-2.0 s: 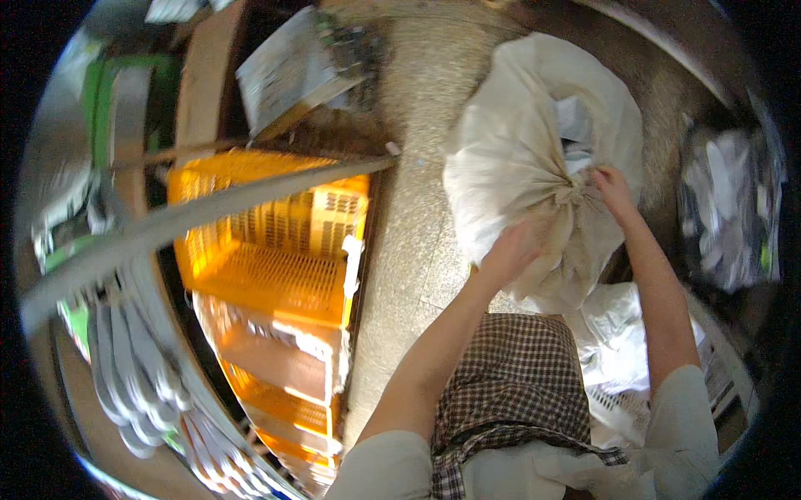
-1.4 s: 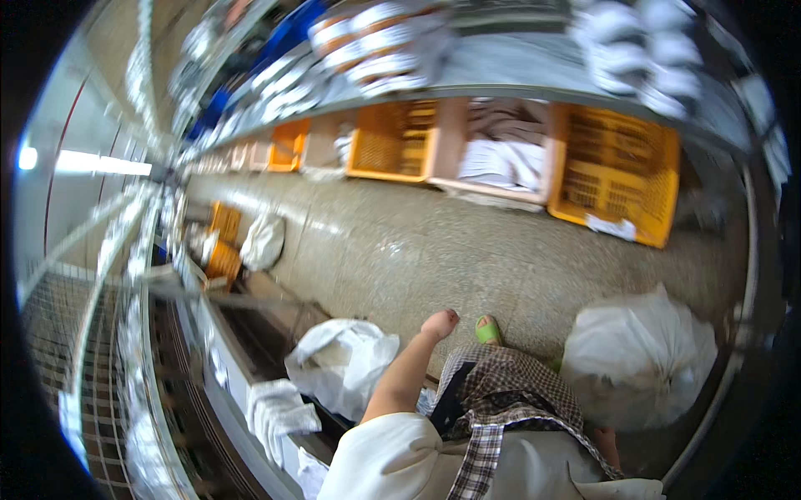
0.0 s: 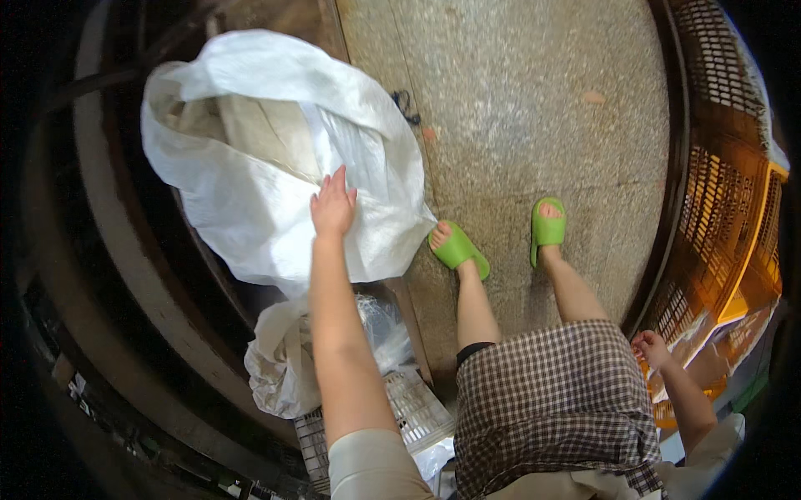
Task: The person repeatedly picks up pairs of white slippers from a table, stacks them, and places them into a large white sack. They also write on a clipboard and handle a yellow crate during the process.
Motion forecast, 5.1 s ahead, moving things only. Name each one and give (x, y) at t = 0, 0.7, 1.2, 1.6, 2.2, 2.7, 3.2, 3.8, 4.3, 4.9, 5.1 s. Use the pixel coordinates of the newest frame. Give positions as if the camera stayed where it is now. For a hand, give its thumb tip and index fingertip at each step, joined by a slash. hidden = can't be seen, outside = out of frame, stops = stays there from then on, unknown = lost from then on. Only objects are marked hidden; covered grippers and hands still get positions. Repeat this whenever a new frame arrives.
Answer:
beige woven liner cloth: (265, 132) (272, 157) (237, 185) (234, 269) (483, 467) hidden hidden (623, 463) (603, 491) (631, 430) (638, 412)
open white woven sack: (283, 172) (296, 221) (308, 180) (308, 180) (253, 238) (279, 183) (278, 186) (316, 184) stops
left hand: (354, 206)/(340, 187) (269, 222)/(256, 212) (172, 259)/(179, 255) (193, 434)/(195, 423) outside/(433, 494) (380, 362)/(399, 333) (249, 379)/(246, 361) (598, 492)/(605, 483) outside (548, 455)/(551, 447) (535, 456)/(535, 450)
right hand: (640, 339)/(638, 341) (626, 323)/(624, 324) (621, 302)/(618, 302) (603, 319)/(596, 302) (504, 404)/(471, 393) outside (673, 470)/(684, 441) (599, 496)/(587, 485) (579, 485)/(576, 474) (607, 410)/(612, 403) (605, 400)/(610, 393)

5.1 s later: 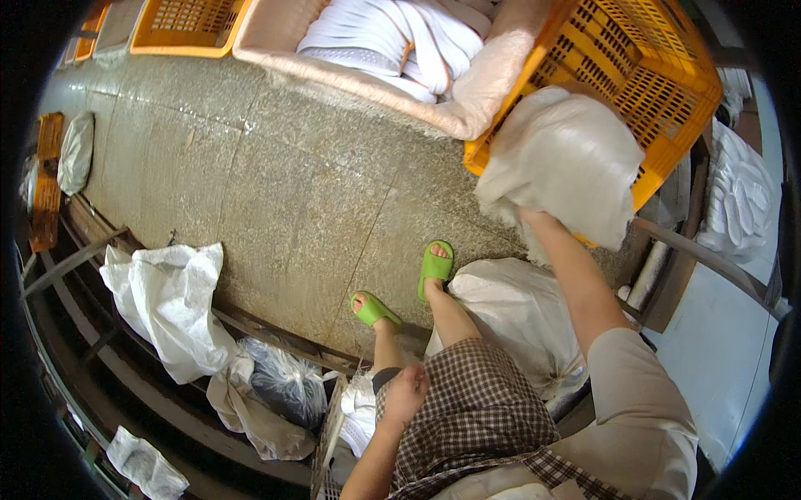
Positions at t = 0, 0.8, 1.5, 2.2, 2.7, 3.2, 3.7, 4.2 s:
beige woven liner cloth: (559, 165) (600, 152) (588, 203) (463, 254) (440, 272) (468, 274) (540, 236) (569, 168)
yellow plastic crate with paper label: (607, 87) (618, 75) (597, 104) (543, 187) (552, 184) stops
left hand: (425, 380)/(419, 372) (399, 400)/(398, 395) (386, 396)/(384, 391) (391, 362)/(374, 337) (312, 261)/(311, 251) (400, 310)/(422, 288) (388, 79)/(390, 74) outside
right hand: (525, 214)/(530, 199) (599, 163)/(601, 140) (591, 207)/(581, 184) (416, 275)/(426, 253) (554, 317)/(558, 306) (532, 318)/(550, 292) (669, 242)/(658, 236) (691, 162)/(695, 157)

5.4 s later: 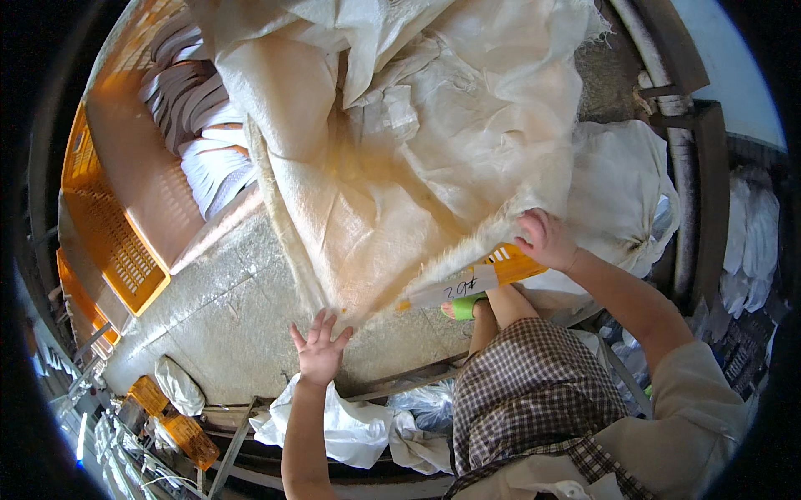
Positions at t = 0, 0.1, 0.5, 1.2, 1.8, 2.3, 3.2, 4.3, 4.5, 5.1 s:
beige woven liner cloth: (407, 144) (403, 152) (415, 163) (424, 144) (447, 90) (414, 107) (466, 9) outside outside outside
yellow plastic crate with paper label: (501, 262) (501, 262) (501, 262) (424, 154) (442, 97) (414, 112) (483, 3) outside outside hidden
left hand: (341, 343)/(346, 329) (342, 349)/(348, 335) (353, 327)/(357, 308) (372, 310)/(357, 293) (419, 289)/(424, 282) (423, 286)/(424, 275) (415, 249)/(414, 234) (359, 92)/(368, 85) (359, 99)/(369, 95) (372, 363)/(361, 340)
right hand: (522, 238)/(519, 222) (524, 234)/(523, 220) (564, 277)/(564, 271) (541, 238)/(540, 227) (576, 69)/(563, 67) (565, 106)/(553, 105) (595, 107)/(591, 78) outside (526, 44)/(521, 14) (566, 322)/(561, 315)

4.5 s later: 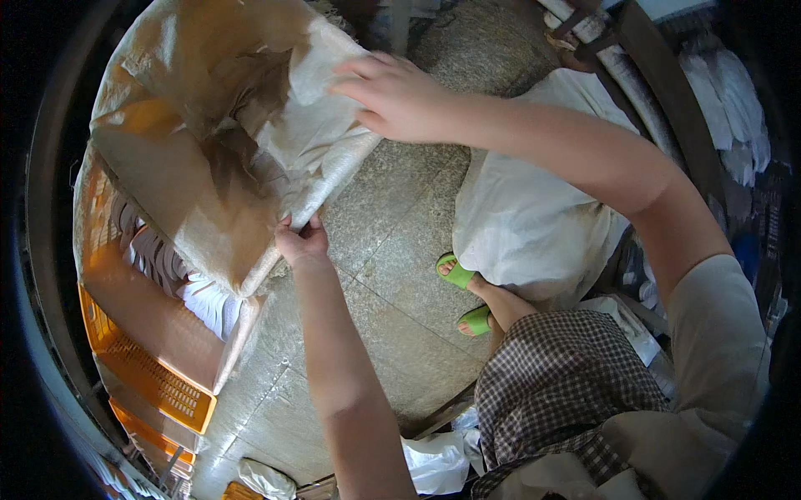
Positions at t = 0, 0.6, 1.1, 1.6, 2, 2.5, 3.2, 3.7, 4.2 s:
beige woven liner cloth: (232, 144) (213, 150) stops
yellow plastic crate with paper label: (232, 150) (113, 200) stops
left hand: (281, 214)/(289, 203) (393, 412)/(379, 396) (389, 477)/(379, 469) (339, 439)/(327, 422) (260, 472)/(248, 457) unknown
right hand: (363, 108)/(340, 86) (543, 323)/(539, 315) (564, 304)/(553, 294) (605, 287)/(600, 280) (602, 223)/(587, 198) unknown

